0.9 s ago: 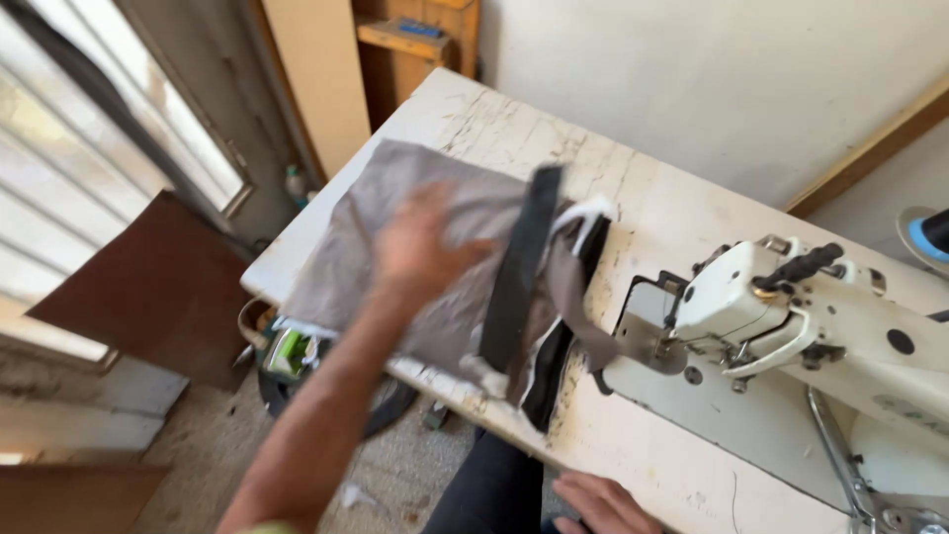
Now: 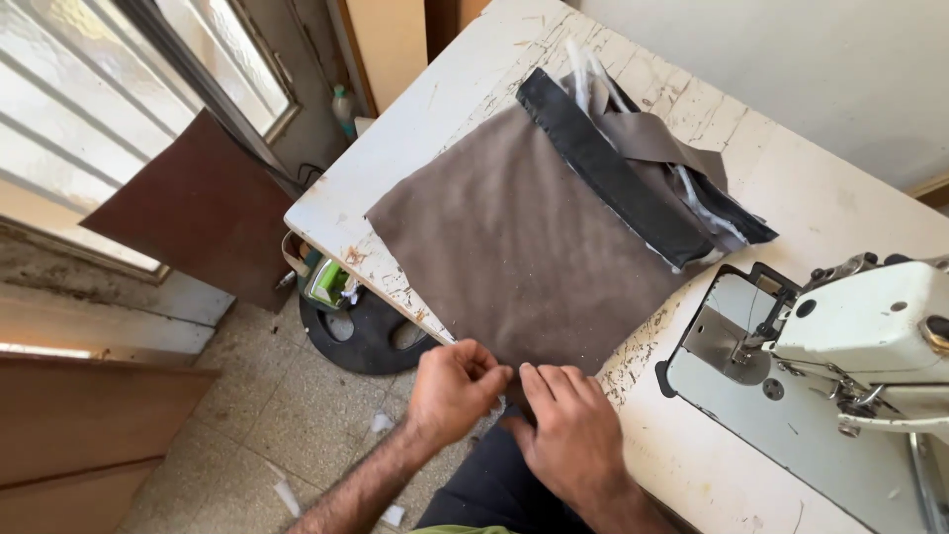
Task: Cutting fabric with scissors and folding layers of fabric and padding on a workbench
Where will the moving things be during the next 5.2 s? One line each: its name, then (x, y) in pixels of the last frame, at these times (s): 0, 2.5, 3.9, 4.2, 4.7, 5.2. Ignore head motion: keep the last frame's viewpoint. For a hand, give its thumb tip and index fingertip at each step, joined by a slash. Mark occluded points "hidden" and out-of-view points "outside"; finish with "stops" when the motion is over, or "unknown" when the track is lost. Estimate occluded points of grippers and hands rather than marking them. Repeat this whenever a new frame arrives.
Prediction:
brown fabric panel with white padding and black trim: (549, 223) (537, 259) (516, 271) (515, 273) (517, 284) (507, 291)
large metal scissors: hidden (616, 512) (552, 481) (551, 484) (533, 471) (524, 465)
left hand: (509, 369)/(495, 381) (518, 438)/(519, 451) (505, 447)/(500, 468) (490, 426)/(484, 451) (500, 445)/(490, 466) (476, 427)/(469, 453)
right hand: (511, 415)/(523, 371) outside outside outside outside/(566, 529) outside/(558, 518)

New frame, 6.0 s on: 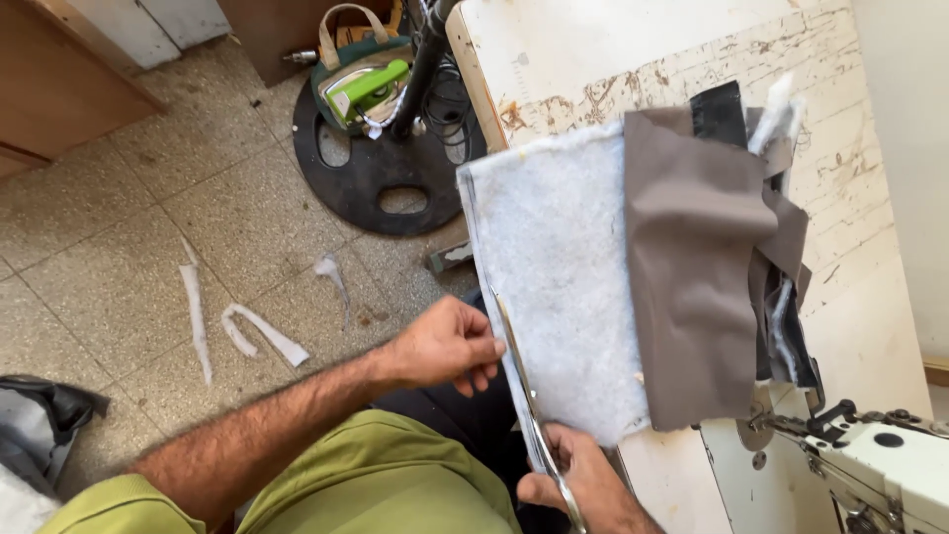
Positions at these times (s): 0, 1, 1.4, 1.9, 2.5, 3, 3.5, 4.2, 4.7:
brown fabric panel with white padding and black trim: (630, 274) (619, 275) (616, 265) (614, 267) (618, 263) (613, 262) stops
large metal scissors: (532, 408) (520, 389) (524, 386) (516, 376) (509, 366) (516, 377) (507, 369) (498, 354) (496, 354)
left hand: (507, 347)/(492, 368) (495, 328)/(477, 352) (489, 326)/(474, 350) (486, 327)/(473, 349) (482, 325)/(470, 346) (481, 329)/(469, 350) (477, 334)/(466, 353) (464, 302)/(450, 325) (462, 314)/(450, 335)
right hand: (519, 482)/(532, 463) (502, 459)/(513, 436) (494, 456)/(528, 445) (495, 450)/(518, 435) (538, 440)/(507, 432) (490, 447)/(526, 438) (480, 443)/(515, 431) (478, 434)/(507, 415) (468, 429)/(509, 415)

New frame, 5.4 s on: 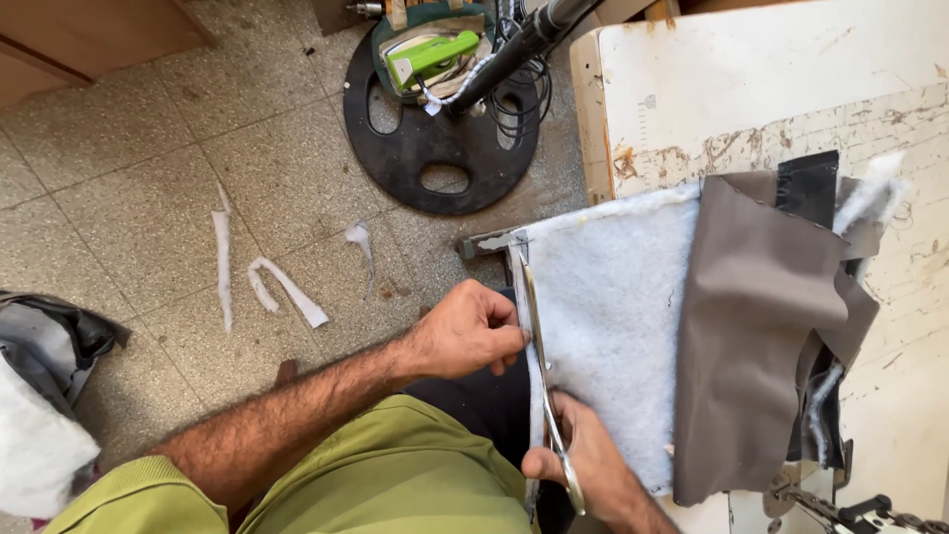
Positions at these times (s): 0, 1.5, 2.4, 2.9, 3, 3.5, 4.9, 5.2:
brown fabric panel with white padding and black trim: (690, 338) (680, 340) (678, 339) (680, 335) (677, 337) (680, 330) (669, 331) (669, 331)
large metal scissors: (546, 378) (541, 377) (533, 371) (533, 360) (531, 358) (535, 367) (523, 347) (521, 344)
left hand: (521, 338)/(507, 356) (517, 356)/(504, 371) (508, 322)/(494, 343) (529, 347)/(509, 341) (526, 344)/(508, 345) (527, 340)/(512, 352) (499, 310)/(486, 331) (495, 312)/(483, 333)
right hand: (519, 459)/(533, 430) (507, 455)/(546, 439) (501, 437)/(536, 434) (536, 450)/(511, 402) (541, 456)/(520, 411) (526, 465)/(541, 430) (488, 425)/(522, 415) (501, 431)/(514, 395)

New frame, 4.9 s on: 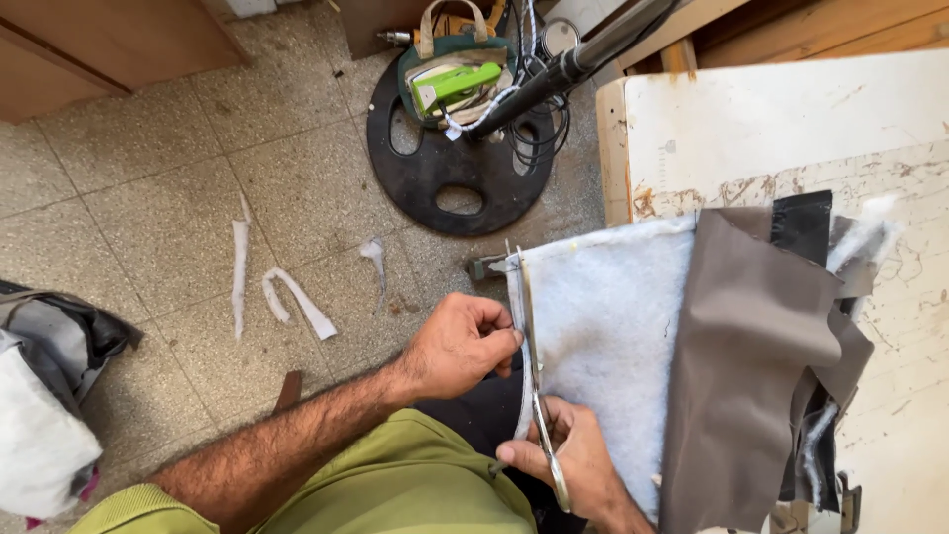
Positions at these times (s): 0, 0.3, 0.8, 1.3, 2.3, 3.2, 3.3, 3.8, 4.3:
large metal scissors: (537, 374) (536, 372) (535, 370) (526, 364) (531, 369) (559, 431) (550, 406) (536, 374) (532, 367)
left hand: (517, 338)/(504, 358) (514, 340)/(501, 359) (512, 344)/(499, 361) (492, 325)/(486, 345) (506, 324)/(492, 343) (528, 341)/(526, 352) (527, 344)/(523, 357) (519, 349)/(513, 361) (508, 333)/(504, 349)
right hand: (500, 450)/(534, 442) (515, 459)/(526, 421) (517, 453)/(518, 414) (494, 445)/(525, 432) (526, 463)/(512, 430) (546, 529)/(560, 488) (543, 509)/(557, 466) (505, 455)/(539, 439) (521, 462)/(525, 423)

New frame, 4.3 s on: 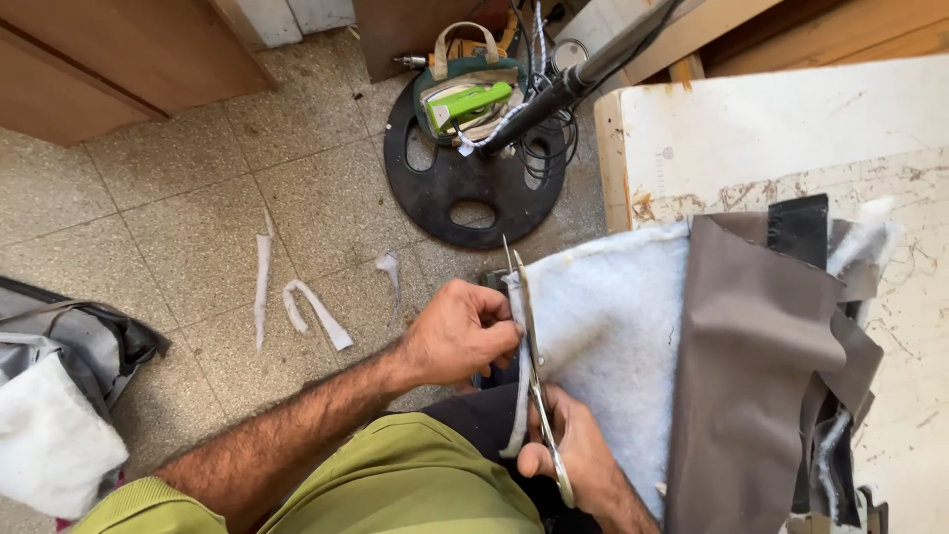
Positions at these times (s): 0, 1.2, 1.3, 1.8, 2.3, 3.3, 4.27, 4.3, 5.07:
brown fabric panel with white padding and black trim: (690, 374) (691, 378) (688, 380) (689, 380) (683, 378) (693, 352) (678, 351) (677, 352) (737, 383)
large metal scissors: (537, 371) (536, 368) (536, 360) (532, 369) (525, 357) (517, 341) (506, 349) (506, 349) (528, 355)
left hand: (511, 334)/(507, 349) (514, 321)/(500, 345) (515, 325)/(499, 348) (514, 336)/(506, 355) (515, 338)/(516, 355) (518, 311)/(516, 333) (503, 324)/(504, 342) (501, 324)/(500, 342) (487, 333)/(471, 357)
right hand: (524, 462)/(530, 428) (508, 448)/(523, 415) (518, 453)/(517, 397) (504, 437)/(528, 418) (496, 433)/(544, 421) (473, 452)/(539, 401) (486, 425)/(530, 419) (488, 423)/(529, 419) (487, 447)/(546, 443)

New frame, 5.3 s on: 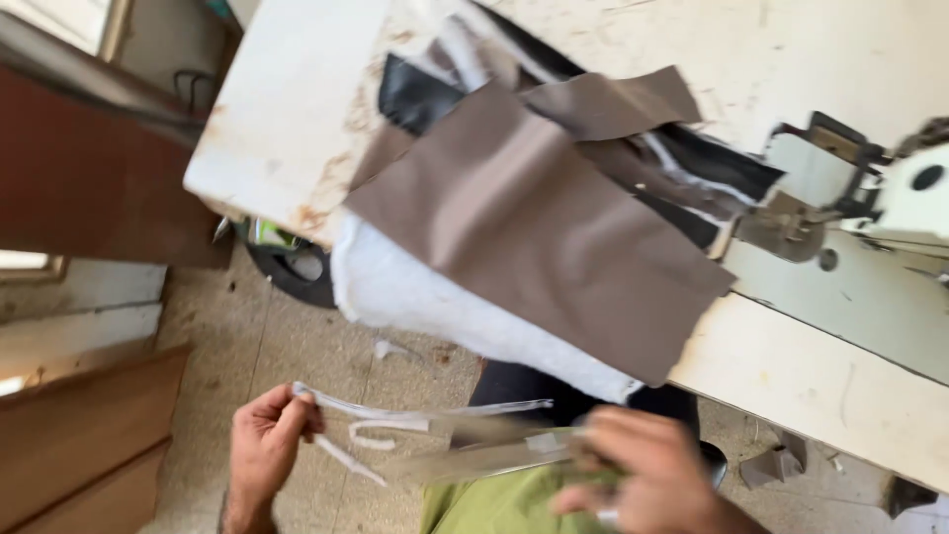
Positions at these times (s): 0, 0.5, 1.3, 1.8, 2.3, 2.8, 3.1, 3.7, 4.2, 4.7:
brown fabric panel with white padding and black trim: (534, 223) (534, 223) (565, 165) (579, 172) (577, 169) (590, 165) (594, 179) (614, 188) (624, 198) (624, 198)
large metal scissors: (534, 449) (899, 392) (943, 381) stops
thin strip of white padding with gray edge: (415, 412) (436, 369) stops
left hand: (309, 395)/(320, 413) (374, 263)/(363, 242) (573, 95)/(540, 2) (465, 97)/(478, 23) (455, 61)/(462, 42) (461, 56)/(468, 51) (490, 88)/(526, 36) (328, 231)/(362, 207) (490, 148)/(507, 111) (549, 222)/(540, 113)
right hand: (547, 503)/(572, 459) (840, 400)/(871, 407) (666, 172)/(707, 109) (698, 187)/(706, 171) (647, 248)/(630, 239) (756, 422)/(739, 428) (753, 400)/(729, 351) (696, 347)/(681, 335) (632, 291)/(641, 243) (608, 303)/(624, 215)

